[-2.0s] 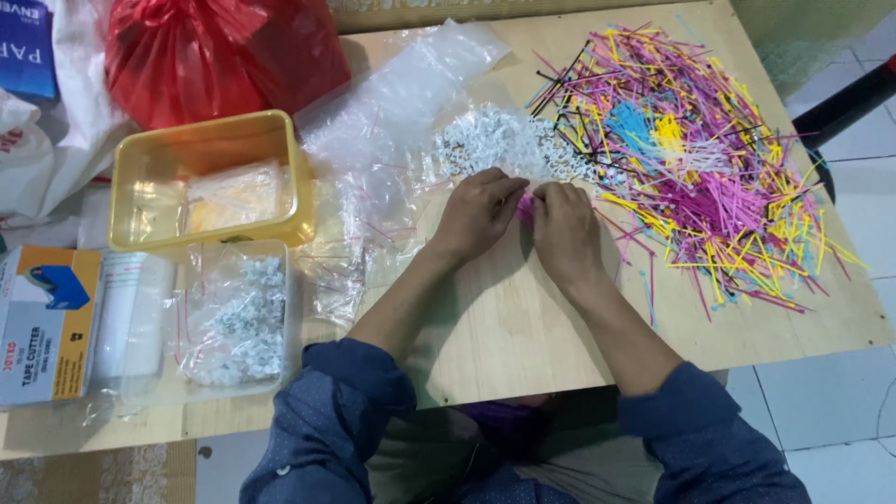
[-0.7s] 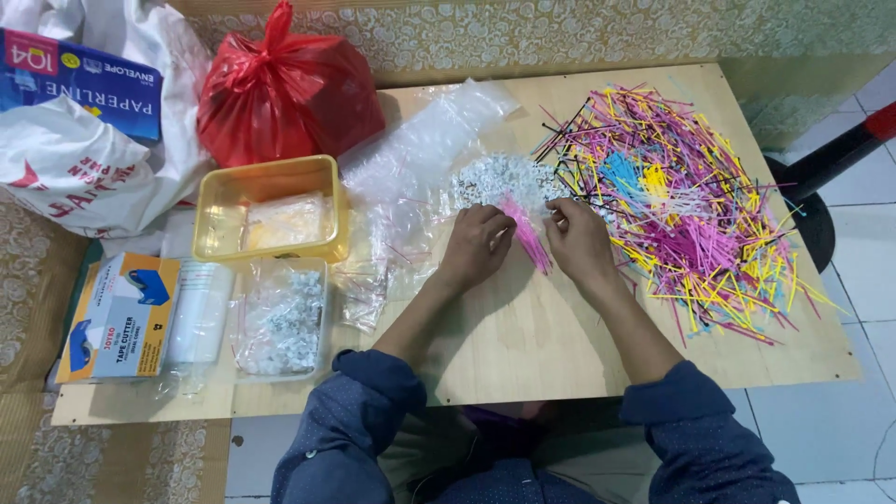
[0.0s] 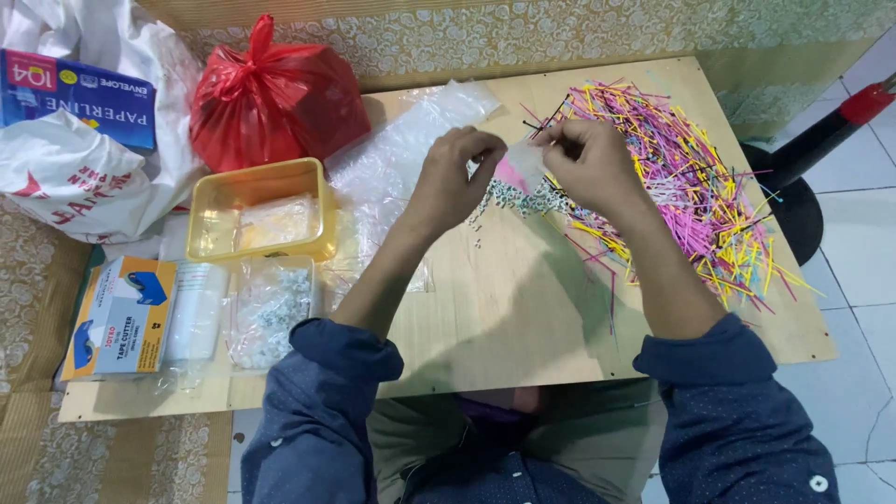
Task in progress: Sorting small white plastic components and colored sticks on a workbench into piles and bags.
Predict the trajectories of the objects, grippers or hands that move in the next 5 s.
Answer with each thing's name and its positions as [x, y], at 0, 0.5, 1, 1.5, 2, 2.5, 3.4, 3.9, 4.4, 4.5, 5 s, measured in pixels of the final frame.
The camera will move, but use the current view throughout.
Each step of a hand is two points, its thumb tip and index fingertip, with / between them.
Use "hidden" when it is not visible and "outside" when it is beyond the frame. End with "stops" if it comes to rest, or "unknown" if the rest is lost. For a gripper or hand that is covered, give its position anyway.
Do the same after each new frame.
bunch of pink cable ties: [510, 174] [499, 229] [500, 255] [500, 255] [500, 255] [500, 255] [500, 255] [500, 255] [500, 255] [500, 255] [487, 253]
small clear plastic bag: [510, 168] [516, 193] [506, 304] [503, 307] [506, 292] [504, 287] [506, 291] [507, 289] [499, 262] [495, 255] [487, 255]
left hand: [500, 153]/[503, 152] [513, 125]/[517, 132] [481, 336]/[488, 290] [485, 321]/[482, 284] [491, 284]/[496, 249] [503, 294]/[505, 257] [480, 268]/[484, 246] [484, 336]/[501, 296] [488, 296]/[483, 261] [492, 297]/[477, 252] [473, 276]/[463, 246]
right hand: [553, 152]/[537, 150] [574, 119]/[558, 125] [569, 301]/[547, 277] [524, 290]/[515, 279] [510, 283]/[510, 253] [522, 290]/[512, 245] [504, 256]/[499, 236] [535, 283]/[514, 265] [527, 271]/[526, 273] [522, 271]/[533, 284] [494, 281]/[492, 264]

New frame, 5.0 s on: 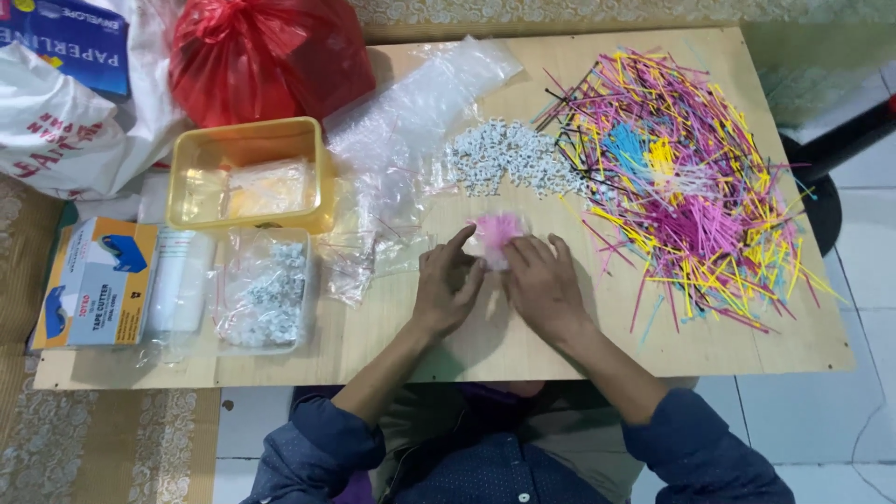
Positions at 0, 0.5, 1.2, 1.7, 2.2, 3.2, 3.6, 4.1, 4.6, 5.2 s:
bunch of pink cable ties: [497, 235] [457, 218] [295, 203] [248, 195] stops
small clear plastic bag: [500, 241] [452, 205] [291, 183] [254, 182] stops
bunch of white cable ties: [689, 181] [689, 181] [689, 181] [689, 181] [689, 181] [684, 180] [667, 182] [678, 186] [691, 182] [723, 174]
left hand: [483, 263]/[474, 229] [437, 220]/[409, 170] [277, 161]/[243, 134] [520, 237]/[512, 211] [587, 236]/[596, 216] [578, 232]/[587, 221] [578, 233]/[588, 221] [663, 192]/[677, 160] [670, 191]/[682, 176] [677, 180]/[679, 174]
right hand: [504, 269]/[503, 250] [494, 189]/[477, 188] [362, 180]/[364, 161] [558, 227]/[565, 213] [638, 210]/[642, 202] [681, 206]/[693, 159] [677, 199]/[684, 172] [688, 202]/[687, 171] [688, 195]/[688, 173] [706, 184]/[734, 162]

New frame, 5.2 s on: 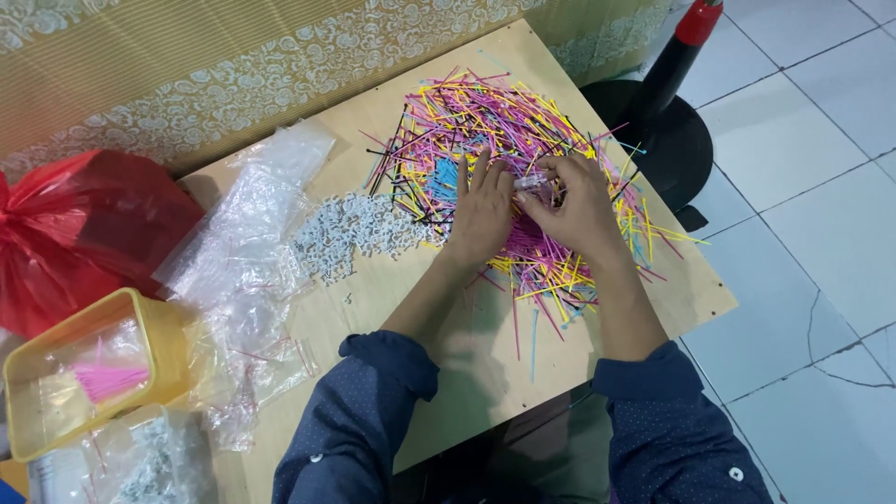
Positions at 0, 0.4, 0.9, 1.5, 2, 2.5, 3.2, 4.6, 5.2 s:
bunch of white cable ties: [531, 182] [528, 175] [528, 169] [443, 145] [406, 229] [396, 276] [348, 302] [382, 323] [366, 307]
left hand: [510, 192]/[511, 185] [516, 181]/[512, 177] [516, 179]/[517, 172] [445, 146]/[478, 136] [386, 209]/[411, 200] [391, 261]/[404, 259] [343, 302]/[365, 294] [357, 324]/[349, 297] [416, 247]/[422, 240]
right hand: [521, 196]/[537, 165] [549, 168]/[530, 144] [542, 172]/[526, 137] [543, 172]/[527, 142] [433, 268]/[449, 293] [434, 255]/[431, 237] [361, 321]/[350, 324] [392, 317]/[400, 299] [433, 233]/[452, 232]

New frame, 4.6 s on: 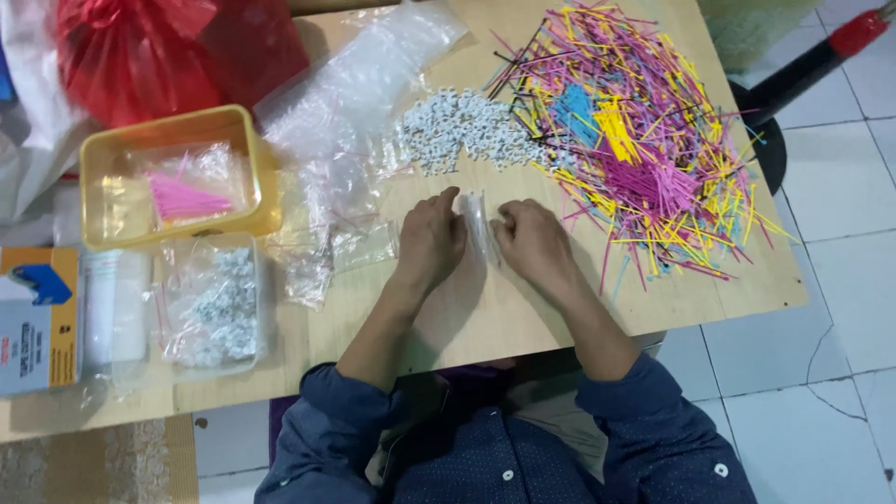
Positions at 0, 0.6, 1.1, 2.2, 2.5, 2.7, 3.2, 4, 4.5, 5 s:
single white cable tie: hidden hidden [572, 154] [543, 160] [538, 144] [537, 150] [540, 155] hidden hidden hidden
left hand: [458, 221]/[455, 193] [537, 164]/[539, 160] [533, 160]/[539, 155] [530, 132]/[533, 124] [526, 132]/[536, 126] [528, 136]/[535, 138] [540, 157]/[549, 166] [504, 221]/[486, 187] [553, 194]/[561, 169] [543, 196]/[557, 169]
right hand: [500, 222]/[505, 210] [559, 155]/[573, 161] [578, 148]/[578, 155] [542, 146]/[542, 153] [547, 149]/[544, 155] [544, 159]/[547, 158] [542, 139]/[544, 152] [549, 162]/[543, 160] [579, 170]/[586, 175] [594, 160]/[588, 164]

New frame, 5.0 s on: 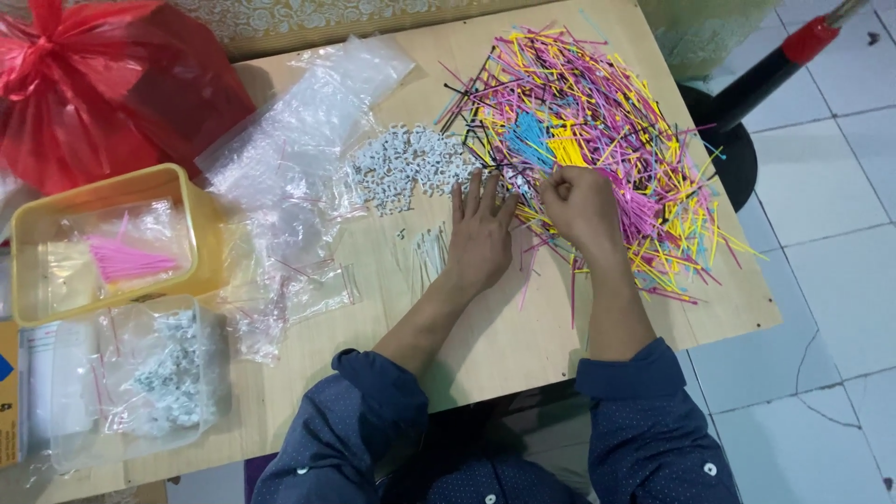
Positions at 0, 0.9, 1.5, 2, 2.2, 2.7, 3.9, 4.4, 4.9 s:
single white cable tie: hidden [535, 168] [547, 150] [511, 181] [503, 186] [509, 171] [438, 240] hidden hidden
left hand: [504, 226]/[516, 197] [542, 224]/[531, 214] [506, 200]/[509, 194] [492, 193]/[483, 157] [503, 201]/[504, 188] [501, 199]/[504, 195] [393, 244]/[394, 231] [456, 235]/[464, 229] [527, 222]/[531, 212]
right hand: [551, 188]/[546, 191] [543, 175]/[541, 178] [553, 156]/[548, 155] [520, 183]/[512, 183] [512, 186]/[507, 181] [512, 167]/[512, 169] [440, 237]/[439, 232] [542, 207]/[545, 201] [546, 213]/[543, 213]

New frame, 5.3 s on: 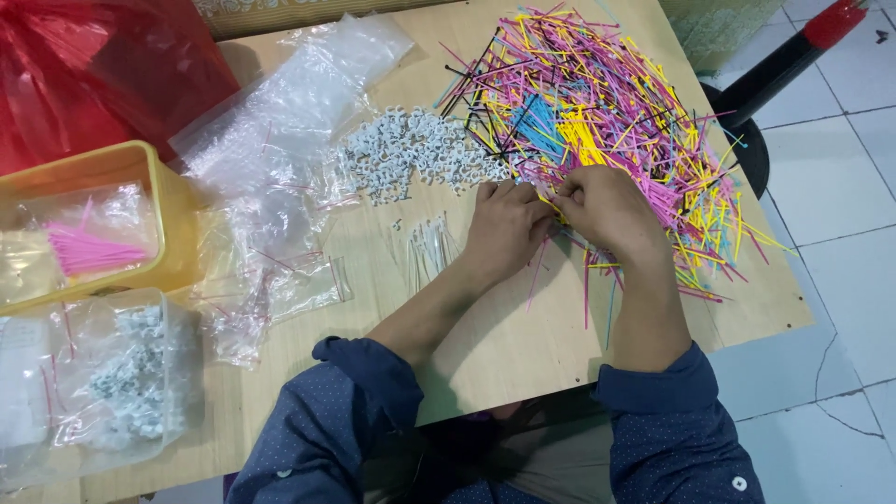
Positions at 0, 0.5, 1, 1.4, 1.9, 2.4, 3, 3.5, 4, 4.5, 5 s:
bunch of white cable ties: [428, 248] [428, 248] [428, 248] [428, 248] [428, 248] [428, 248] [441, 259] [447, 253] stops
few white cable ties: [556, 197] [569, 166] [583, 146] [547, 153] [531, 182] [485, 221] hidden hidden hidden hidden hidden
black cable tie: hidden hidden hidden hidden hidden hidden hidden hidden hidden [517, 136] [643, 127]
left hand: [548, 222]/[547, 217] [531, 201]/[535, 195] [510, 177]/[523, 170] [502, 169]/[517, 161] [483, 180]/[487, 179] [444, 210]/[428, 190] [417, 276]/[416, 268] [426, 260]/[424, 244] [438, 258]/[439, 246] [443, 255]/[445, 244] [587, 185]/[584, 179]
right hand: [567, 202]/[561, 199] [568, 185]/[565, 176] [583, 140]/[585, 142] [552, 146]/[557, 147] [514, 177]/[506, 157] [479, 219]/[481, 228] [458, 250]/[463, 253] [521, 180]/[517, 175] [483, 171]/[483, 166] [509, 142]/[508, 143] [631, 156]/[639, 161]

